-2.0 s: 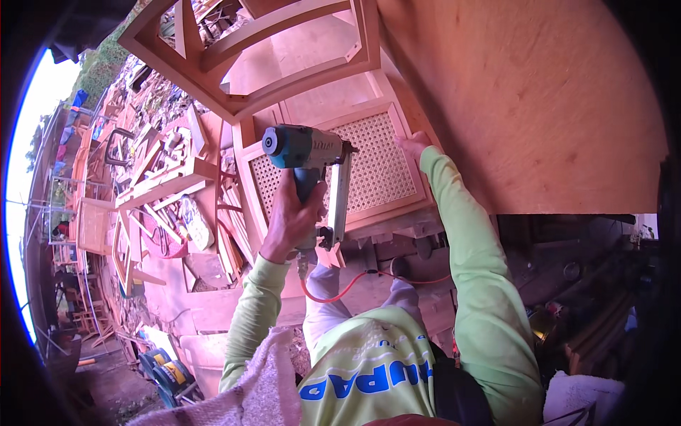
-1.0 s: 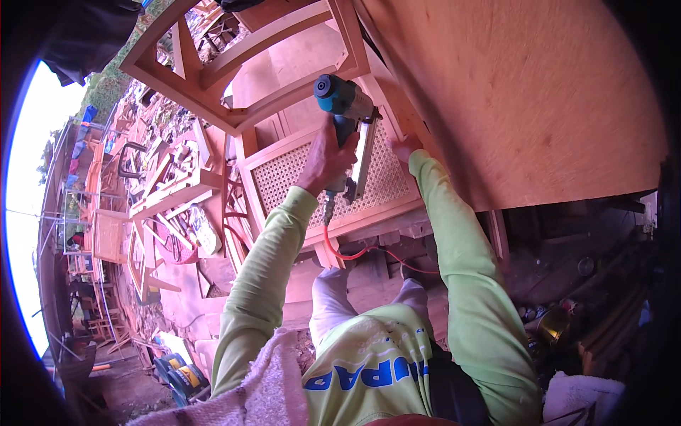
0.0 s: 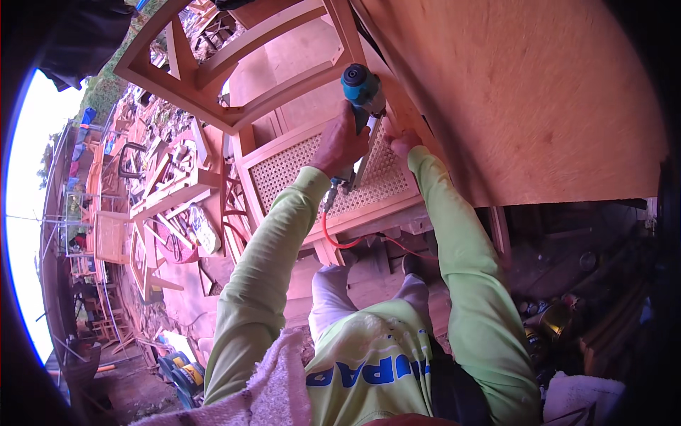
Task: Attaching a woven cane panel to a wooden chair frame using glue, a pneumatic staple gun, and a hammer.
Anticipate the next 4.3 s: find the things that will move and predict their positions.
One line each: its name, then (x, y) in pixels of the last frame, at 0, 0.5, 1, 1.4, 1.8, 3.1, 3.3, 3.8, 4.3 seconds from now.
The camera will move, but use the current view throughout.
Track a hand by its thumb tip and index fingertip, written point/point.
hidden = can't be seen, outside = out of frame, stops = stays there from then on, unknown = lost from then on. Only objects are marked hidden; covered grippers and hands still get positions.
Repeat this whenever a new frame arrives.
teal and silver pneumatic staple gun: (364, 103) (366, 100) (294, 154) (290, 225) (288, 234) (232, 304) (238, 305) (238, 297) (247, 308)
left hand: (369, 129)/(356, 105) (367, 124)/(356, 101) (316, 170)/(305, 159) (301, 242)/(291, 228) (301, 246)/(293, 234) (245, 307)/(236, 302) (252, 308)/(243, 305) (251, 302)/(245, 299) (258, 311)/(250, 308)
right hand: (390, 139)/(399, 137) (387, 137)/(401, 136) (391, 132)/(409, 135) (398, 164)/(415, 148) (429, 183)/(431, 188) (297, 229)/(262, 209) (308, 232)/(269, 210) (267, 227)/(263, 210) (260, 227)/(267, 216)

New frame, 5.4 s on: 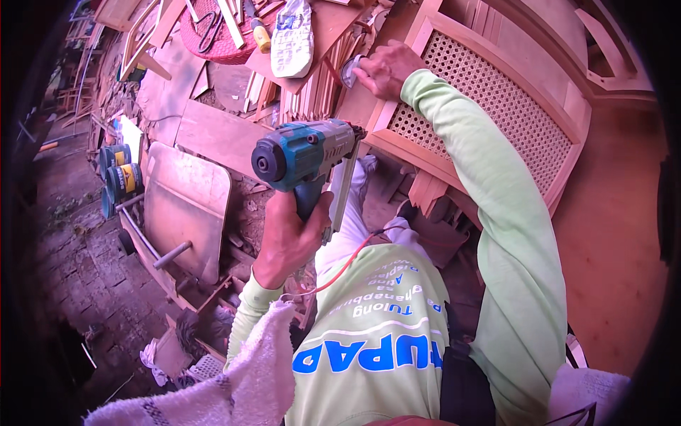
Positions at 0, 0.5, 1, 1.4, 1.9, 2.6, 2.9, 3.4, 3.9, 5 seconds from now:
teal and silver pneumatic staple gun: (312, 164) (339, 150) (350, 143) (366, 153) (390, 158) (312, 182) (292, 178) (334, 153) (368, 139) (387, 109)
left hand: (327, 200)/(314, 179) (345, 190)/(334, 157) (355, 178)/(347, 155) (374, 184)/(368, 165) (387, 188)/(383, 165) (329, 214)/(316, 202) (310, 211)/(293, 193) (345, 196)/(332, 161) (372, 180)/(360, 139) (386, 149)/(375, 119)
right hand: (355, 74)/(373, 73) (349, 72)/(367, 76) (344, 69)/(369, 77) (345, 67)/(366, 78) (343, 69)/(363, 79) (359, 66)/(369, 66) (406, 151)/(417, 133) (406, 157)/(417, 138) (402, 156)/(413, 139) (405, 159)/(421, 145)

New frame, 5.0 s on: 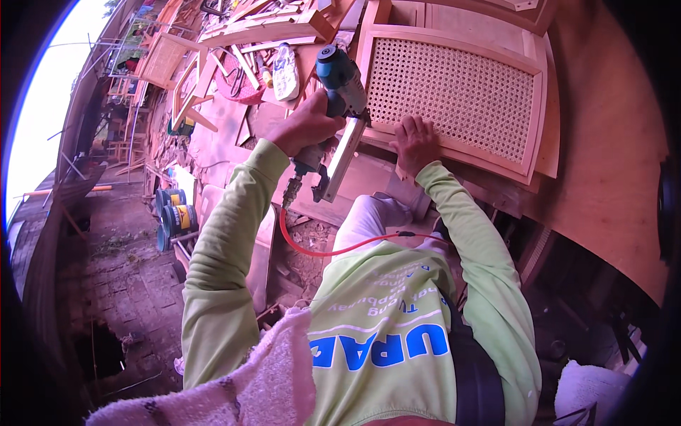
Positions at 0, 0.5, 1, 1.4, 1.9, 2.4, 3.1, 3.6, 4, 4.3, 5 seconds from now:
teal and silver pneumatic staple gun: (339, 97) (335, 101) (428, 105) (456, 84) (417, 69) (421, 66) (421, 68) (421, 68) (449, 58) (526, 104) (538, 146)
left hand: (345, 123)/(337, 108) (342, 127)/(334, 110) (423, 141)/(424, 109) (452, 110)/(446, 94) (411, 75)/(417, 79) (408, 73)/(418, 75) (415, 74)/(420, 82) (416, 74)/(422, 81) (440, 68)/(448, 69) (498, 109)/(513, 100) (513, 146)/(535, 139)
right hand: (391, 146)/(398, 129) (396, 146)/(401, 128) (450, 160)/(465, 141) (483, 162)/(499, 177) (495, 149)/(494, 182) (495, 155)/(500, 186) (491, 159)/(485, 171) (488, 152)/(480, 165) (480, 146)/(473, 157) (483, 143)/(479, 165) (483, 140)/(477, 158)

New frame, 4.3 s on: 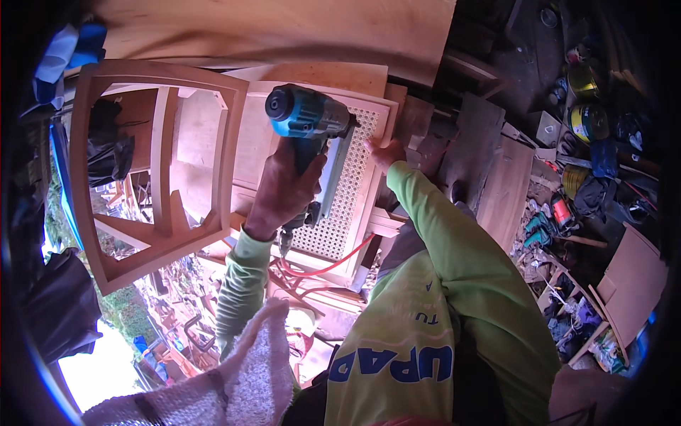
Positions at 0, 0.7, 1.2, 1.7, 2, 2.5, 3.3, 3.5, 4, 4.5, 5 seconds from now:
teal and silver pneumatic staple gun: (312, 130) (353, 111) (351, 113) (356, 110) (352, 110) (332, 109) (353, 112) (356, 115) (341, 122) (277, 135) (304, 113)
left hand: (321, 163)/(311, 143) (356, 140)/(346, 114) (357, 143)/(345, 116) (361, 141)/(344, 115) (360, 141)/(343, 115) (345, 137)/(328, 112) (358, 140)/(343, 110) (360, 143)/(345, 105) (347, 151)/(329, 123) (300, 152)/(279, 138) (326, 135)/(297, 117)
right hand: (363, 144)/(386, 144) (359, 147)/(378, 150) (360, 148)/(379, 149) (358, 151)/(375, 153) (363, 151)/(380, 150) (357, 148)/(375, 153) (356, 148)/(376, 151) (356, 148)/(375, 152) (354, 148)/(375, 147) stops

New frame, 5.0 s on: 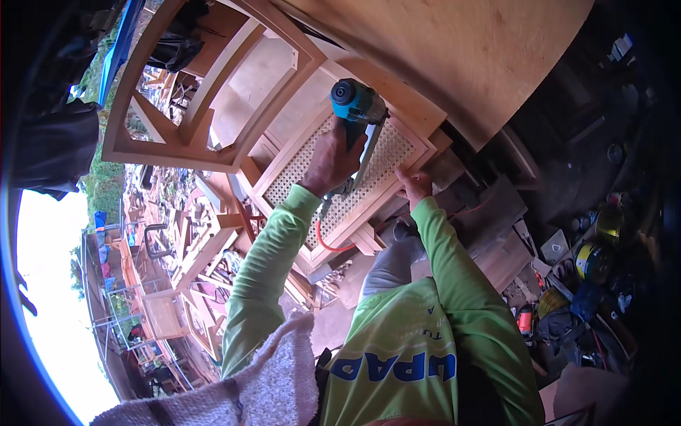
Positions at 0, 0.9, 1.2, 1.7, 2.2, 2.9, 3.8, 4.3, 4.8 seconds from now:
teal and silver pneumatic staple gun: (356, 113) (361, 112) (354, 112) (336, 127) (254, 284) (299, 343) (283, 323) (277, 301) (275, 312)
left hand: (363, 141)/(349, 112) (366, 141)/(352, 110) (362, 138)/(351, 117) (350, 151)/(334, 126) (270, 283)/(266, 279) (311, 339)/(306, 336) (298, 325)/(301, 316) (291, 303)/(286, 298) (290, 314)/(285, 307)
right hand: (394, 169)/(402, 174) (387, 172)/(400, 175) (386, 172)/(396, 176) (398, 171)/(409, 174) (384, 214)/(368, 193) (365, 225)/(354, 207) (307, 150)/(299, 128) stops

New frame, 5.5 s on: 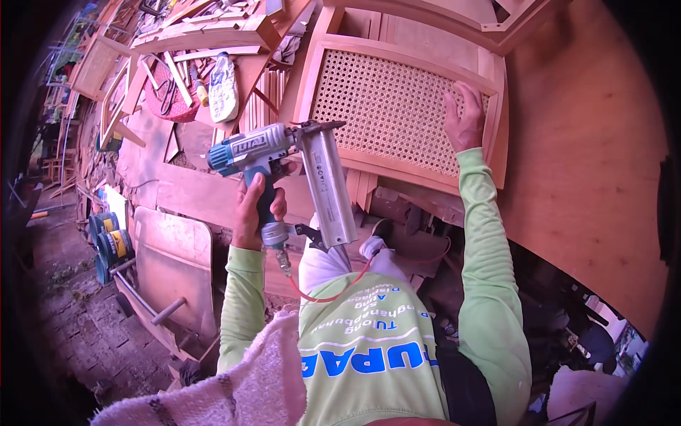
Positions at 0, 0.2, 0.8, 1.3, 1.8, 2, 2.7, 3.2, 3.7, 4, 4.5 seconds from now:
teal and silver pneumatic staple gun: (260, 160) (296, 111) (324, 88) (314, 86) (262, 68) (275, 69) (287, 67) (294, 64) (279, 68) (261, 86) (340, 108)
left hand: (258, 173)/(275, 162) (297, 122)/(308, 122) (327, 96)/(326, 105) (322, 104)/(316, 99) (259, 102)/(254, 72) (270, 102)/(267, 70) (279, 92)/(279, 67) (292, 91)/(282, 72) (280, 96)/(270, 77) (281, 102)/(269, 100) (351, 114)/(357, 120)
right hand: (447, 96)/(454, 85) (444, 125)/(450, 116) (447, 134)/(449, 127) (432, 137)/(438, 127) (424, 148)/(431, 136) (424, 149)/(430, 136) (424, 150)/(431, 137) (422, 150)/(428, 136) (420, 148)/(426, 135) (426, 150)/(432, 136) (437, 154)/(438, 140)

